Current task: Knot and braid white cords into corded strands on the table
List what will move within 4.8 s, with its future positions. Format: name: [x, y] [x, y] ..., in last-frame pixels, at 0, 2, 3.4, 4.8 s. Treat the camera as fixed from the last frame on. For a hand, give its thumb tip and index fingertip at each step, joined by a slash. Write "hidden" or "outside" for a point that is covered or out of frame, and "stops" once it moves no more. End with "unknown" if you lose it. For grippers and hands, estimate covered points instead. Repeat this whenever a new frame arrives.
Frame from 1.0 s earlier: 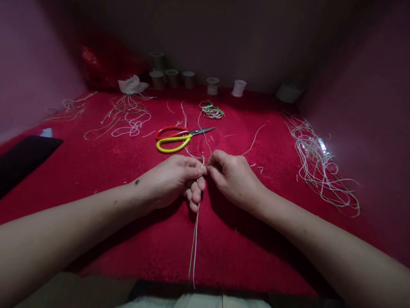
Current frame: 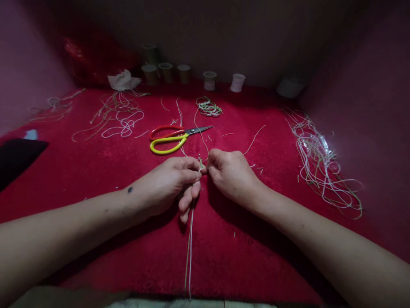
left hand: [203, 179]/[206, 173] [165, 164]/[160, 175] [200, 171]/[202, 169] [197, 178]/[198, 179]
right hand: [214, 166]/[209, 169] [215, 172]/[220, 173] [204, 175]/[198, 179] unknown

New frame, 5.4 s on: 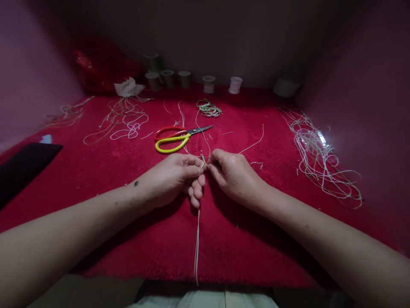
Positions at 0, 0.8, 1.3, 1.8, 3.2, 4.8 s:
left hand: [209, 171]/[207, 176] [207, 173]/[206, 175] [203, 173]/[210, 172] [216, 189]/[218, 199] [200, 162]/[190, 170] [200, 170]/[198, 177]
right hand: [213, 165]/[211, 169] [216, 159]/[213, 162] [214, 165]/[216, 171] [207, 166]/[210, 170] [213, 165]/[205, 161] unknown

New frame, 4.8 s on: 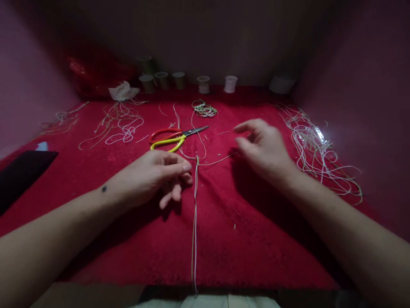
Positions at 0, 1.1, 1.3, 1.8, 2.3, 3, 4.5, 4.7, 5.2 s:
left hand: [194, 172]/[193, 179] [199, 170]/[196, 180] [199, 170]/[197, 179] [199, 167]/[200, 172] [196, 170]/[198, 171] [197, 169]/[198, 178] stops

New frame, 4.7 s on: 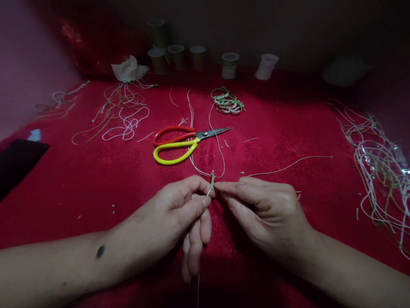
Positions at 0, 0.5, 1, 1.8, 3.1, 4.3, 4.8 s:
right hand: [230, 195]/[211, 193] [230, 197]/[211, 193] [229, 195]/[210, 192] [229, 193]/[211, 191] [228, 192]/[210, 181] [226, 187]/[227, 197] [227, 181]/[224, 184]

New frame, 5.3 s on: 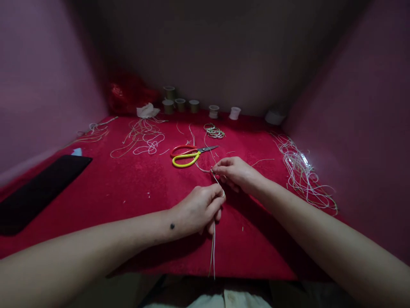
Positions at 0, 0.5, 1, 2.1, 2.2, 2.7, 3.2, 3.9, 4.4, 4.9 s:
red and yellow handled scissors: [194, 154] [194, 154] [196, 154] [173, 144] stops
left hand: [227, 199]/[222, 208] [221, 190]/[217, 200] [187, 154]/[185, 155] [168, 149]/[166, 150] [167, 149]/[165, 150] [168, 150]/[166, 151] [204, 168]/[207, 167] [207, 170]/[210, 171] stops

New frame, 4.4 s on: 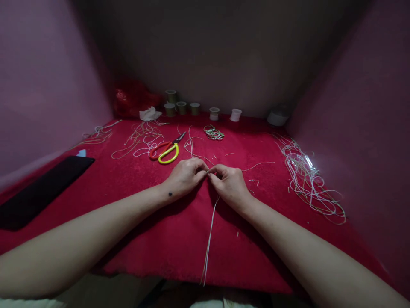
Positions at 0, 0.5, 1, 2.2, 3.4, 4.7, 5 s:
right hand: [211, 174]/[207, 173] [210, 175]/[205, 175] [210, 175]/[204, 174] [212, 177]/[207, 173] [213, 173]/[207, 170] [213, 171]/[211, 169] [209, 176]/[211, 180]

